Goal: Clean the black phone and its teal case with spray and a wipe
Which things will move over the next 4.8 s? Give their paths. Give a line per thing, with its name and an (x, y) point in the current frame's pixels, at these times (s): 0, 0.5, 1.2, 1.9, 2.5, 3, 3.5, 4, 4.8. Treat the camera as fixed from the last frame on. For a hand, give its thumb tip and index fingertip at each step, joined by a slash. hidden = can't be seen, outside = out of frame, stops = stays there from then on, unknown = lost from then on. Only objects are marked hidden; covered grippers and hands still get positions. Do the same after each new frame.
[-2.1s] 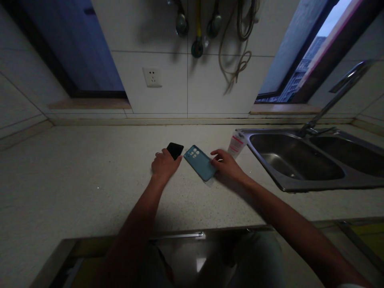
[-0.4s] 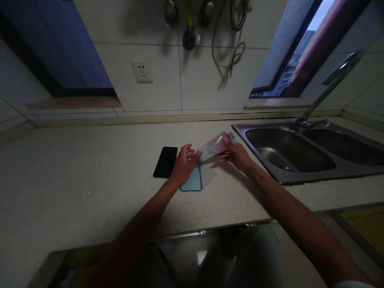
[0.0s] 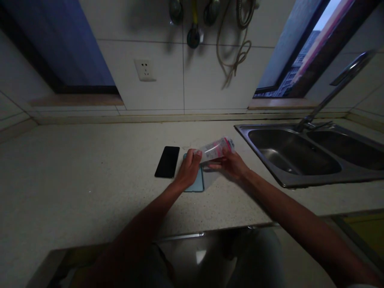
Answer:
clear cleaner bottle with pink label: (214, 150) (218, 149) (237, 134) (254, 132) (254, 138) (223, 159) (220, 159) (231, 149) (226, 146)
white wipe: (210, 177) (210, 177) (217, 170) (201, 159) (202, 161) (201, 168) (199, 166) (204, 167) (195, 165)
left hand: (200, 152)/(200, 158) (199, 149)/(207, 148) (219, 168)/(220, 172) (196, 145)/(208, 152) (199, 145)/(207, 149) (195, 148)/(212, 151) (190, 147)/(209, 150) (194, 147)/(214, 152) (203, 150)/(199, 157)
right hand: (222, 149)/(214, 148) (231, 142)/(225, 142) (251, 132)/(239, 131) (254, 129)/(248, 132) (246, 137)/(249, 137) (216, 170)/(216, 154) (214, 171)/(213, 154) (224, 158)/(222, 145) (239, 136)/(228, 138)

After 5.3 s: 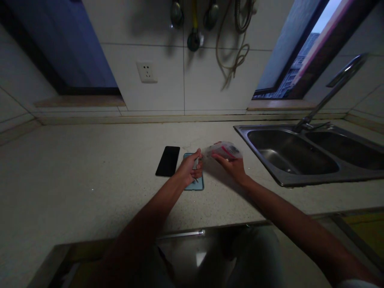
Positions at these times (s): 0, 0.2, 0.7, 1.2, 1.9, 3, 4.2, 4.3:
teal phone case: (196, 181) (196, 181) (196, 181) (196, 181) (196, 181) (195, 172) (206, 176) (207, 176)
clear cleaner bottle with pink label: (221, 150) (222, 152) (240, 138) (238, 142) (242, 140) stops
white wipe: (196, 166) (196, 166) (195, 161) (195, 158) (205, 156) (213, 157) (214, 154) (217, 149)
left hand: (201, 149)/(201, 158) (203, 149)/(203, 160) (198, 147)/(202, 151) (192, 146)/(200, 148) (198, 145)/(209, 146) (190, 161)/(189, 160) (198, 151)/(210, 156) (197, 151)/(210, 156)
right hand: (212, 156)/(216, 148) (212, 158)/(214, 147) (224, 142)/(228, 139) (231, 139)/(238, 132) (203, 161)/(204, 149) (210, 151)/(215, 152) (222, 143)/(222, 147) (227, 141)/(226, 146)

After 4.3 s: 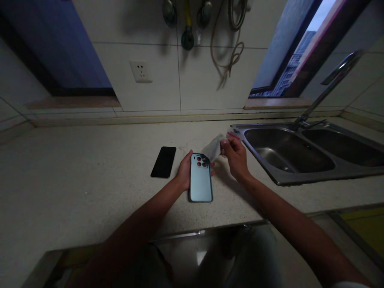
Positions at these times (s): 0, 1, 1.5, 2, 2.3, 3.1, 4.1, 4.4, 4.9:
teal phone case: (201, 178) (195, 168) (196, 170) (202, 179) (201, 180) (199, 174) (203, 180) (200, 174) (193, 169)
white wipe: (212, 149) (192, 184) (199, 172) (202, 157) (195, 163) (203, 182) (197, 163) (193, 180) (205, 182)
left hand: (193, 151)/(206, 157) (183, 147)/(200, 149) (183, 148)/(201, 149) (194, 150)/(206, 159) (194, 150)/(206, 159) (190, 150)/(208, 154) (193, 150)/(203, 160) (186, 149)/(199, 156) (179, 147)/(196, 151)
right hand: (222, 141)/(222, 146) (198, 197)/(200, 198) (204, 178)/(203, 179) (207, 157)/(206, 157) (196, 170)/(194, 170) (210, 192)/(213, 199) (195, 163)/(191, 164) (193, 183)/(191, 182) (206, 188)/(200, 188)

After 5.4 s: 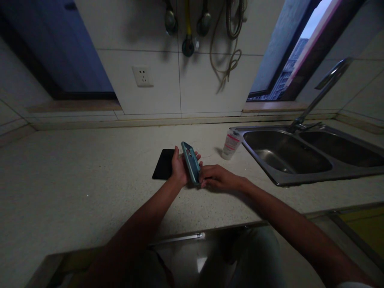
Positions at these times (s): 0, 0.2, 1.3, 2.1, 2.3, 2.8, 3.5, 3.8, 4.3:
teal phone case: (191, 164) (200, 163) (201, 177) (204, 184) (203, 184) (197, 168) (195, 167) (195, 172) (201, 178)
white wipe: (202, 185) (205, 190) (210, 156) (196, 159) (196, 157) (189, 191) (190, 195) (193, 196) (207, 157)
left hand: (177, 147)/(192, 151) (192, 148)/(195, 151) (190, 148)/(206, 150) (192, 150)/(210, 154) (187, 148)/(207, 151) (185, 147)/(203, 148) (184, 146)/(202, 149) (185, 147)/(202, 149) (191, 149)/(207, 152)
right hand: (202, 186)/(202, 188) (208, 185)/(208, 187) (210, 158)/(213, 147) (202, 169)/(193, 163) (199, 180)/(188, 174) (201, 200)/(193, 202) (197, 202)/(190, 190) (201, 194)/(197, 192) (207, 162)/(202, 158)

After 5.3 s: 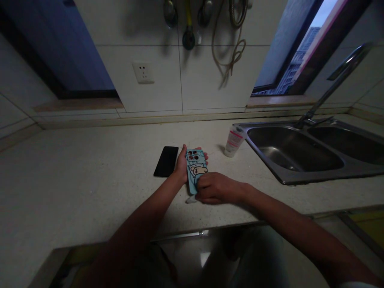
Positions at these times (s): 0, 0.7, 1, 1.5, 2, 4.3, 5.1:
teal phone case: (196, 169) (201, 179) (202, 178) (201, 174) (203, 178) (196, 162) (207, 170)
white wipe: (191, 199) (208, 152) (197, 153) (201, 151) (193, 159) (212, 180) (213, 162)
left hand: (185, 145)/(201, 147) (194, 147)/(210, 154) (193, 147)/(207, 153) (189, 144)/(207, 148) (188, 144)/(206, 149) unknown
right hand: (199, 200)/(200, 202) (207, 152)/(205, 153) (201, 156)/(195, 155) (207, 156)/(200, 153) (200, 170)/(190, 165) (206, 179)/(199, 161) (209, 163)/(207, 164)

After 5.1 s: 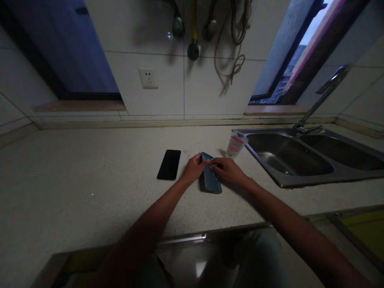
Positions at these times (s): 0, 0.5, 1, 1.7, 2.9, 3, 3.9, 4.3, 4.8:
black phone: (169, 165) (169, 165) (176, 162) (190, 155) stops
white wipe: (215, 166) (214, 161) (218, 162) (221, 159) (185, 167) (186, 172) (187, 167) (196, 157) (187, 147)
left hand: (211, 161)/(210, 159) (190, 159)/(186, 155) (182, 163)/(169, 157) (177, 144)/(194, 149) (176, 146)/(199, 150) (178, 145)/(199, 149) (173, 146)/(196, 146) stops
right hand: (212, 167)/(209, 167) (219, 166)/(214, 163) (216, 162)/(213, 160) (216, 159)/(218, 152) (192, 185)/(182, 177) (196, 192)/(185, 186) (193, 189)/(184, 176) (202, 172)/(193, 165) (191, 161)/(184, 154)

